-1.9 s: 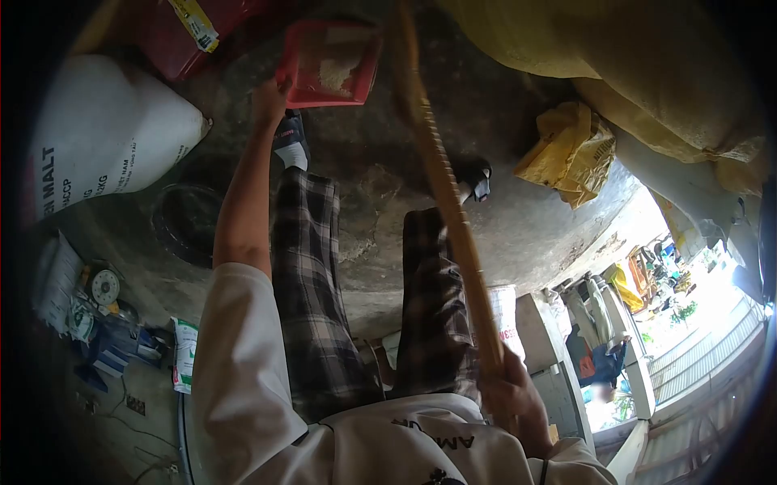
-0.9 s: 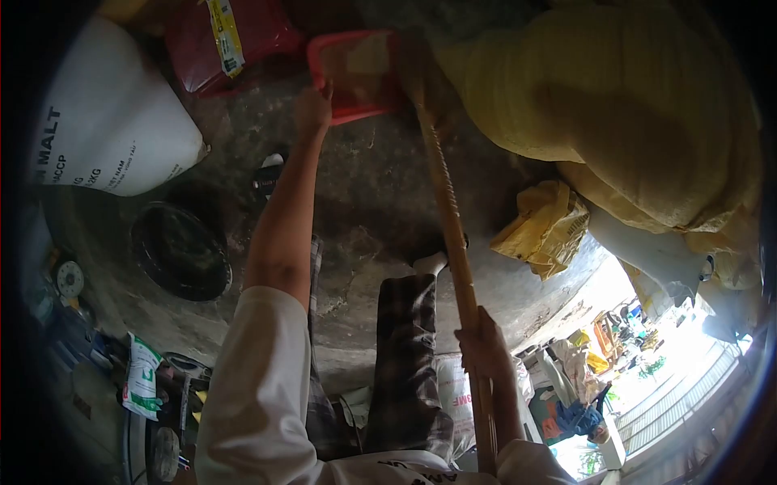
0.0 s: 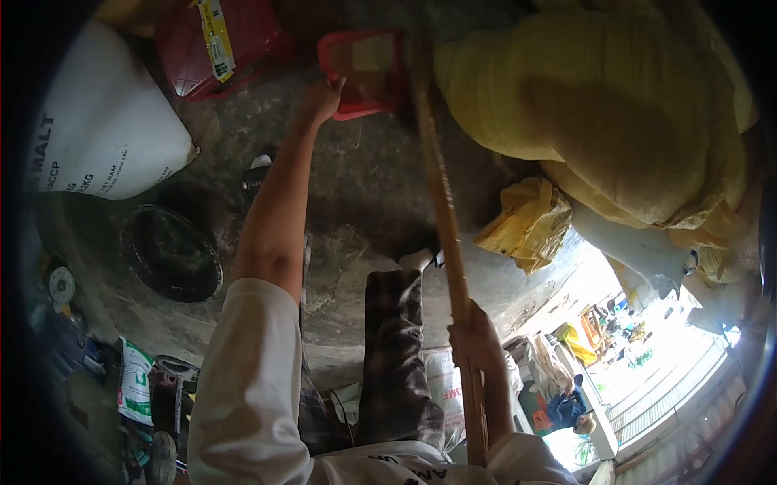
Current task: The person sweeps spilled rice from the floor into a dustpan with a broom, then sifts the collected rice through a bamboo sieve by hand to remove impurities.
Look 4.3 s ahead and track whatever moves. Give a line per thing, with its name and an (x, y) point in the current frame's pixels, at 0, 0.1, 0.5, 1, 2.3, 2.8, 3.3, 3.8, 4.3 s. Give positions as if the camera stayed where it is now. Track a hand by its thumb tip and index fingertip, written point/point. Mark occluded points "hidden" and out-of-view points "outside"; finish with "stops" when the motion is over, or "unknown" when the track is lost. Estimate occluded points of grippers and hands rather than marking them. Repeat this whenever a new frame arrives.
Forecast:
straw broom: (437, 188) (413, 191) (481, 218) (453, 248) hidden hidden hidden hidden hidden
red plastic dustpan: (365, 74) (357, 74) (351, 94) (385, 60) (251, 196) (425, 224) (471, 229) (520, 246) (569, 309)
small crumpled yellow sack: (527, 224) (527, 224) (527, 224) (527, 224) (527, 224) (527, 224) (527, 224) (536, 234) (558, 257)
left hand: (344, 77)/(330, 91) (342, 75)/(332, 86) (290, 118)/(283, 122) (243, 163)/(265, 163) (126, 352)/(142, 340) (308, 299)/(296, 286) (436, 284)/(430, 277) (501, 284)/(494, 278) (560, 321)/(553, 319)
right hand: (452, 328)/(456, 317) (436, 331)/(441, 319) (494, 422)/(499, 400) (484, 399)/(484, 385) (570, 192)/(591, 127) (433, 372)/(429, 369) (518, 222)/(529, 231) (563, 246)/(566, 241) (598, 295)/(596, 290)

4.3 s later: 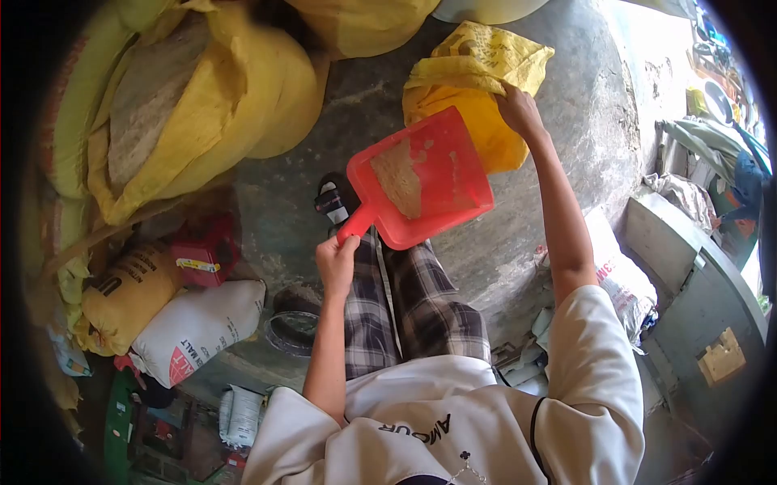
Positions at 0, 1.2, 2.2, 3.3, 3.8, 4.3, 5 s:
red plastic dustpan: (419, 179) (281, 387) (304, 289) (357, 270) (362, 284) (367, 275) (234, 443)
small crumpled yellow sack: (476, 87) (315, 198) (334, 122) (354, 158) (357, 163) (351, 167) (350, 192)
left hand: (352, 237)/(357, 235) (271, 423)/(277, 419) (207, 277)/(221, 293) (238, 226)/(242, 232) (255, 274)/(264, 282) (262, 266)/(272, 274) (215, 462)/(230, 455)
right hand: (496, 92)/(498, 84) (229, 223)/(223, 198) (413, 174)/(424, 165) (453, 191)/(458, 184) (443, 186)/(448, 177) (443, 188)/(450, 186) (438, 201)/(453, 172)

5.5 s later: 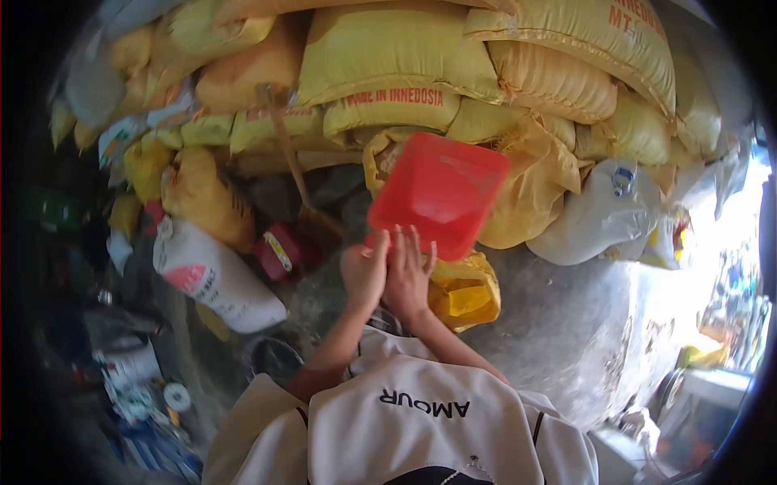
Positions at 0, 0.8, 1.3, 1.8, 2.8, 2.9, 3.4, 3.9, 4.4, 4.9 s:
red plastic dustpan: (437, 198) (384, 164) (386, 164) (400, 168) (420, 191) (423, 187) (426, 183) (430, 191) (438, 195) (444, 206)
large yellow sack of rice bran: (382, 160) (418, 163) (410, 163) (420, 179) (422, 188) (425, 188) (423, 186) (423, 187) (418, 185) (417, 182)
left hand: (383, 233)/(386, 253) (375, 180)/(375, 189) (362, 176)/(367, 182) (384, 139)/(374, 129) (407, 119)/(409, 123) (406, 120)/(409, 123) (409, 118)/(411, 120) (403, 116)/(406, 118) (402, 117)/(401, 121) (366, 161)/(362, 170)
right hand: (391, 260)/(395, 233) (437, 133)/(436, 144) (426, 121)/(436, 135) (444, 146)/(447, 153) (434, 201)/(444, 199) (438, 194)/(449, 191) (437, 186)/(448, 182) (443, 203)/(448, 199) (453, 214)/(468, 207) (459, 226)/(475, 216)

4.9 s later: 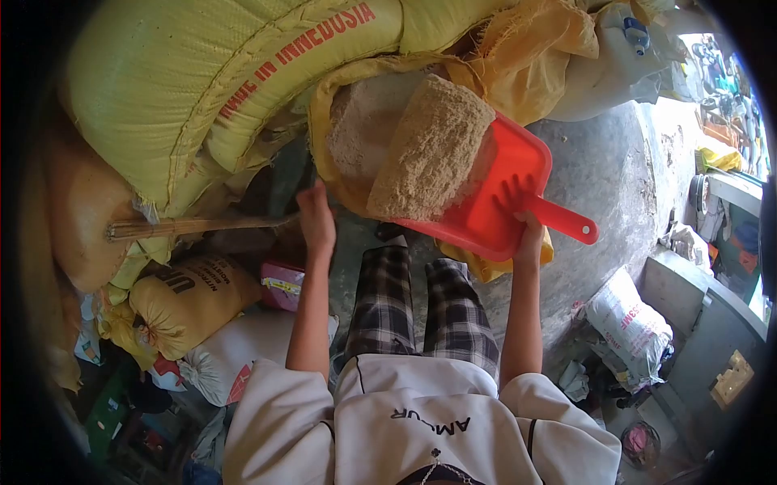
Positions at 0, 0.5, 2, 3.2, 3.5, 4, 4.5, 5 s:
red plastic dustpan: (476, 182) (526, 252) (542, 263) (555, 277) (572, 262) (549, 211) (566, 249) (530, 263)
small crumpled yellow sack: (495, 263) hidden (529, 256) (495, 244) (476, 240) stops
large yellow sack of rice bran: (376, 131) (376, 131) (376, 131) (376, 131) (376, 131) (400, 129) (390, 134) (395, 133)
left hand: (317, 182)/(320, 190) (429, 261)/(399, 240) (506, 272)/(499, 264) (470, 243)/(462, 237) (447, 264)/(433, 253) (391, 200)/(390, 200) (335, 165)/(345, 167) (330, 226)/(347, 228)
right hand: (521, 214)/(527, 176) (560, 297)/(566, 263) (552, 262)/(565, 253) (587, 285)/(597, 271) (609, 294)/(620, 281) (588, 238)/(610, 219) (611, 272)/(625, 257) (586, 313)/(614, 281)

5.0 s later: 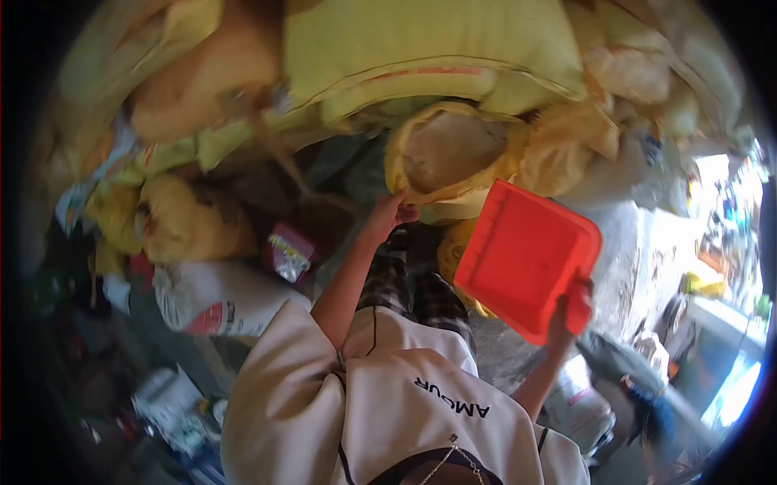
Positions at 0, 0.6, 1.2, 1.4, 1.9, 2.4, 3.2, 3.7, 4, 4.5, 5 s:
red plastic dustpan: (527, 261) (353, 235) (339, 261) (340, 249) (351, 244) (360, 236) stops
large yellow sack of rice bran: (452, 158) (452, 158) (452, 158) (452, 158) (448, 164) (458, 162) (464, 181) (450, 159) stops
left hand: (406, 187)/(413, 196) (328, 270)/(351, 283) (360, 249)/(364, 253) (358, 262)/(359, 268) (340, 243)/(337, 246) (407, 125)/(395, 129) (410, 175)/(409, 183) (359, 144)/(350, 139) (363, 135)/(353, 135) (382, 192)/(358, 147) (371, 118)/(372, 119)
right hand: (561, 293)/(582, 278) (345, 244)/(354, 223) (394, 240)/(400, 241) (496, 175)/(502, 178) (513, 128)/(514, 126) (534, 159)/(533, 157) (557, 157)/(555, 157) (560, 132)/(559, 129) (567, 127)/(565, 124) (531, 175)/(551, 164) (529, 146)/(530, 135)

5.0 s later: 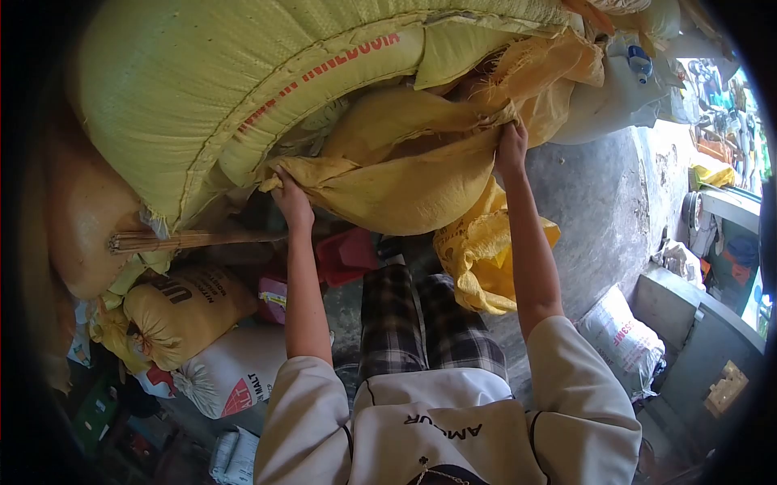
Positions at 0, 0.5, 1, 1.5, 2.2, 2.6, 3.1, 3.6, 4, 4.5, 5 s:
small crumpled yellow sack: (488, 252) (488, 252) (488, 252) (488, 252) (488, 252) (488, 252) (488, 252) (488, 252) (488, 252) (504, 265) (485, 245)
large yellow sack of rice bran: (401, 164) (407, 163) (405, 161) (404, 162) (444, 175) (427, 166) stops
left hand: (276, 166)/(283, 160) (357, 183)/(349, 163) (363, 145)/(359, 140) (355, 138)/(355, 128) (478, 176)/(480, 169) (437, 147)/(436, 141) (422, 144)/(415, 135) (501, 244)/(476, 211) (555, 295)/(548, 262) (587, 349)/(573, 330) (651, 395)/(661, 373)
right hand: (500, 114)/(495, 98) (493, 99)/(484, 101) (441, 176)/(436, 148) (449, 139)/(448, 140) (534, 175)/(530, 170) (513, 153)/(509, 148) (491, 165)/(512, 147) (496, 232)/(490, 200) (594, 331)/(584, 293) (596, 360)/(597, 341) (608, 317)/(599, 311)

